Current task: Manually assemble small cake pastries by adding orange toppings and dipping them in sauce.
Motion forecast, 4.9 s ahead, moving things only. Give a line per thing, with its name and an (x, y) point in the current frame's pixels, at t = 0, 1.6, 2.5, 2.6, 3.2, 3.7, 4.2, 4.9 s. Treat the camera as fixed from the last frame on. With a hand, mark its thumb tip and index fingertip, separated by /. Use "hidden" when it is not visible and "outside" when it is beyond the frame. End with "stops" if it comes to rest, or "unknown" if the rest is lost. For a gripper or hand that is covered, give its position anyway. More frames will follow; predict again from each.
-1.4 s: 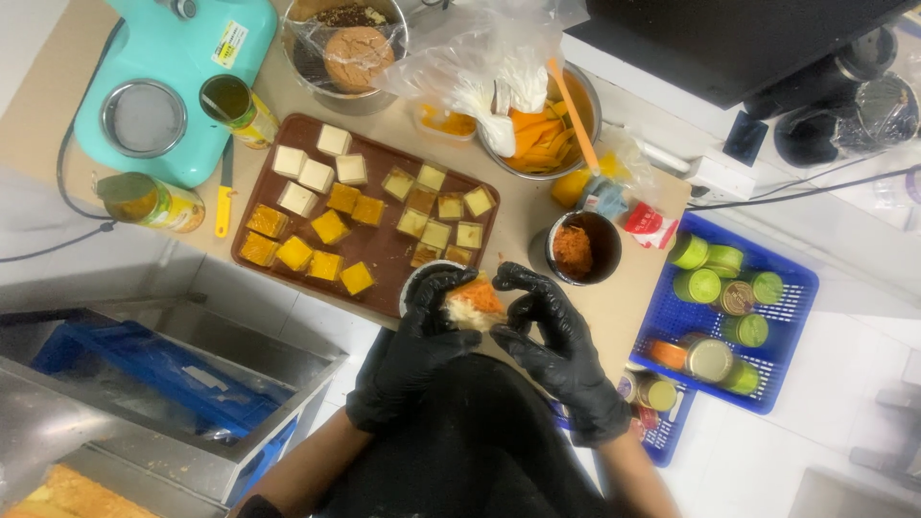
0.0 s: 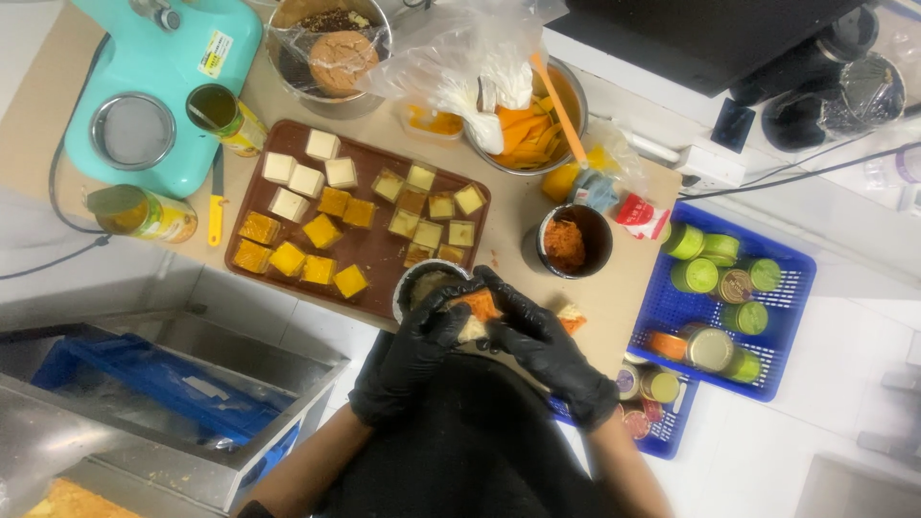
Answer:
cream-coated cake cube with orange topping: (473, 312) (523, 319) (540, 321) (540, 321) hidden hidden hidden hidden
yellow-topped cake cube with pale sides: (350, 281) (350, 281) (362, 283) (363, 283) (400, 310) (449, 341) (458, 340) (462, 339)
left hand: (484, 317)/(465, 283) (423, 273)/(418, 248) (368, 289)/(354, 269) (376, 292)/(351, 269) (397, 320)/(382, 272) (435, 361)/(437, 302) (441, 348)/(446, 300) (451, 339)/(451, 313)
right hand: (485, 326)/(485, 284) (523, 329)/(531, 300) (413, 292)/(425, 280) (410, 293)/(421, 281) (435, 327)/(440, 304) (459, 321)/(444, 312) (476, 330)/(455, 315) (467, 334)/(464, 300)

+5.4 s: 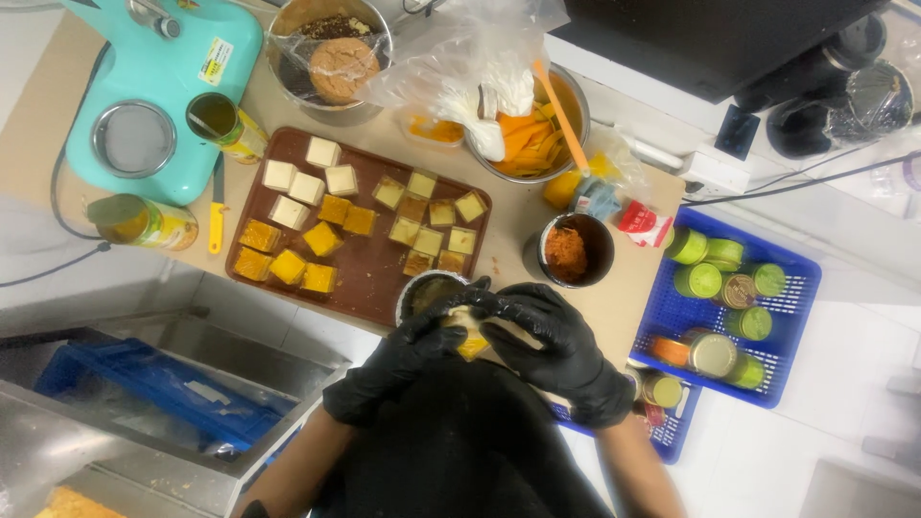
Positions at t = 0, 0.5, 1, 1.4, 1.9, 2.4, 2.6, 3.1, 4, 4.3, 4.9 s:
yellow-topped cake cube with pale sides: (466, 335) (477, 335) (475, 349) (481, 355) (486, 343) (480, 339) (473, 337) (476, 328) (484, 337) (478, 343) (460, 310)
left hand: (447, 323)/(455, 296) (454, 347)/(458, 327) (455, 351)/(463, 310) (464, 350)/(463, 328) (468, 341)/(475, 323) (474, 346)/(469, 310) (467, 329)/(469, 306) (468, 341)/(464, 297) (466, 352)/(460, 323) (465, 341)/(458, 336) (444, 297)/(455, 269)
right hand: (486, 333)/(491, 304) (482, 313)/(483, 289) (466, 330)/(478, 299) (478, 340)/(484, 310) (499, 330)/(501, 308) (482, 336)/(494, 304) (475, 342)/(492, 304) (483, 335)/(498, 303) (483, 321)/(484, 297) (466, 330)/(473, 305) (555, 232)/(556, 228)

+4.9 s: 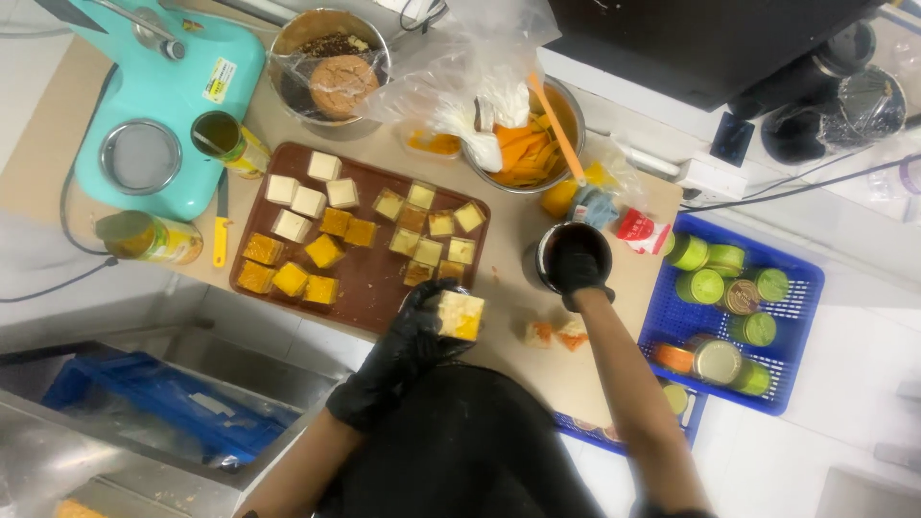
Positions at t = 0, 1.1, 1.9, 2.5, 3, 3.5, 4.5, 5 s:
yellow-topped cake cube with pale sides: (460, 315) (497, 306) (490, 315) (486, 309) stops
left hand: (444, 303)/(455, 275) (488, 330)/(494, 266) (494, 347)/(483, 284) (487, 335)/(477, 286) (484, 330)/(473, 284) (476, 322)/(460, 273) (437, 289)/(428, 257) (447, 292)/(438, 257)
right hand: (554, 239)/(555, 234) (515, 319)/(515, 295) (499, 345)/(497, 332) (504, 352)/(517, 310) (509, 336)/(526, 294) (491, 352)/(505, 318) (493, 354)/(508, 334) (500, 343)/(514, 305)

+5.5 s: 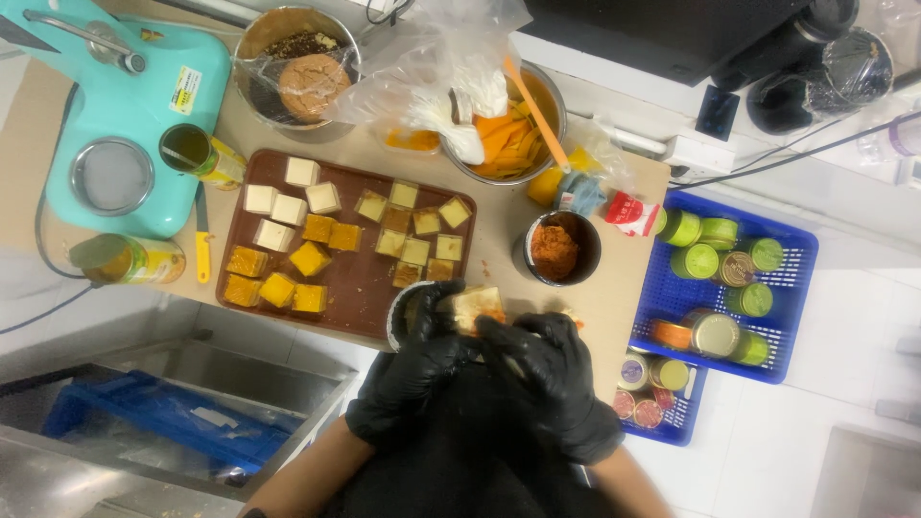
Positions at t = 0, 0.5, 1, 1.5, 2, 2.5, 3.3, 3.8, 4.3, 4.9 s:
yellow-topped cake cube with pale sides: (478, 311) (440, 299) (452, 296) (471, 297) (485, 297) (480, 299) (474, 309) (477, 313) (482, 305) (489, 320)
left hand: (460, 325)/(443, 276) (449, 318)/(433, 263) (460, 314)/(442, 273) (478, 310)/(461, 272) (496, 321)/(469, 274) (510, 319)/(475, 282) (496, 319)/(464, 290) (496, 318)/(469, 287) (507, 332)/(477, 288) (487, 302)/(478, 277)
right hand: (491, 345)/(496, 335) (564, 241)/(568, 238) (546, 245)/(556, 229) (574, 255)/(580, 239) (553, 287)/(559, 263) (492, 309)/(507, 288) (494, 317)/(503, 286) (495, 307)/(496, 288) (506, 317)/(515, 290) (515, 304)/(509, 293)

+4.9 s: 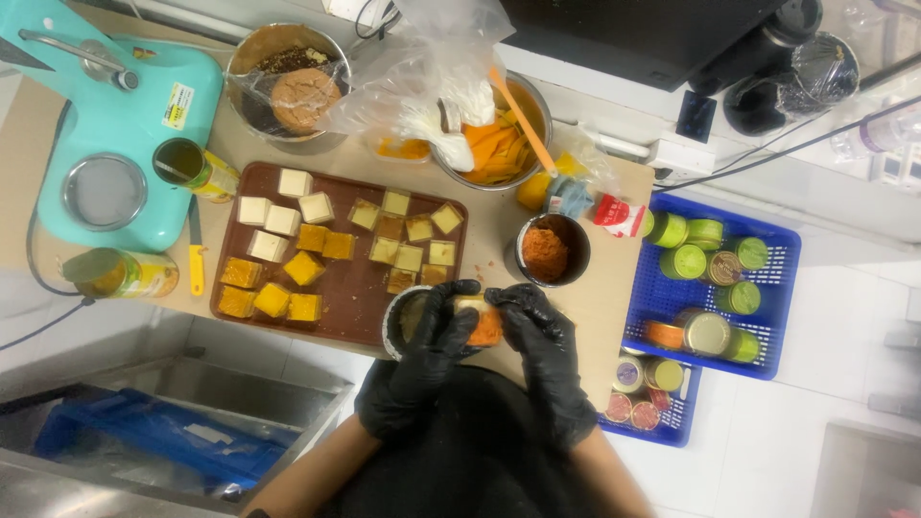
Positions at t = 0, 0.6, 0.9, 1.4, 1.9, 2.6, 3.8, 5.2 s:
yellow-topped cake cube with pale sides: (479, 321) (483, 330) (483, 319) (495, 309) (503, 314) (503, 314) (503, 314) hidden
yellow glazed cake cube: (302, 269) (302, 269) (302, 269) (302, 269) (302, 269) (316, 264) (502, 286) (508, 290)
left hand: (477, 304)/(468, 281) (473, 330)/(475, 301) (477, 309)/(485, 278) (379, 251)/(368, 231) (324, 290)/(272, 266) (343, 271)/(306, 252) (500, 323)/(490, 258) (499, 303)/(499, 261)
right hand: (504, 305)/(498, 294) (498, 319)/(498, 300) (465, 349)/(490, 278) (491, 324)/(499, 291) (522, 311)/(530, 283) (536, 245)/(539, 230) (561, 253)/(569, 239) (504, 318)/(515, 296)

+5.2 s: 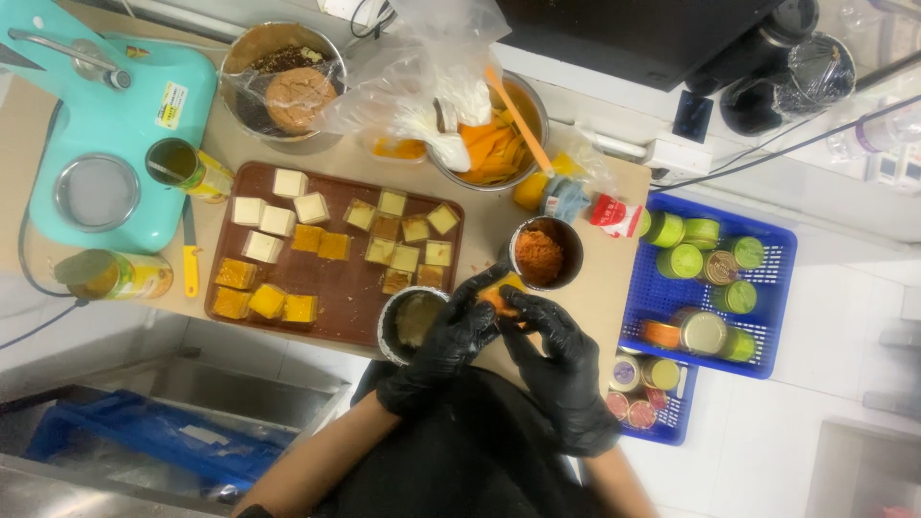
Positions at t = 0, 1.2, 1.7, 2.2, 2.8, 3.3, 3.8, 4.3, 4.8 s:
yellow glazed cake cube: (501, 296) (497, 311) (497, 316) (492, 317) (480, 300) (479, 300) (489, 308) stops
left hand: (493, 307)/(493, 264) (501, 340)/(489, 281) (489, 332)/(487, 288) (499, 329)/(479, 283) (485, 327)/(463, 282) (481, 326)/(463, 277) (475, 330)/(469, 282) (476, 338)/(478, 290) (493, 356)/(496, 323)
right hand: (498, 322)/(508, 302) (528, 342)/(535, 312) (518, 337)/(542, 298) (519, 321)/(541, 304) (500, 336)/(517, 298) (480, 361)/(526, 294) (498, 358)/(533, 326) (493, 358)/(516, 334) (491, 361)/(502, 343)

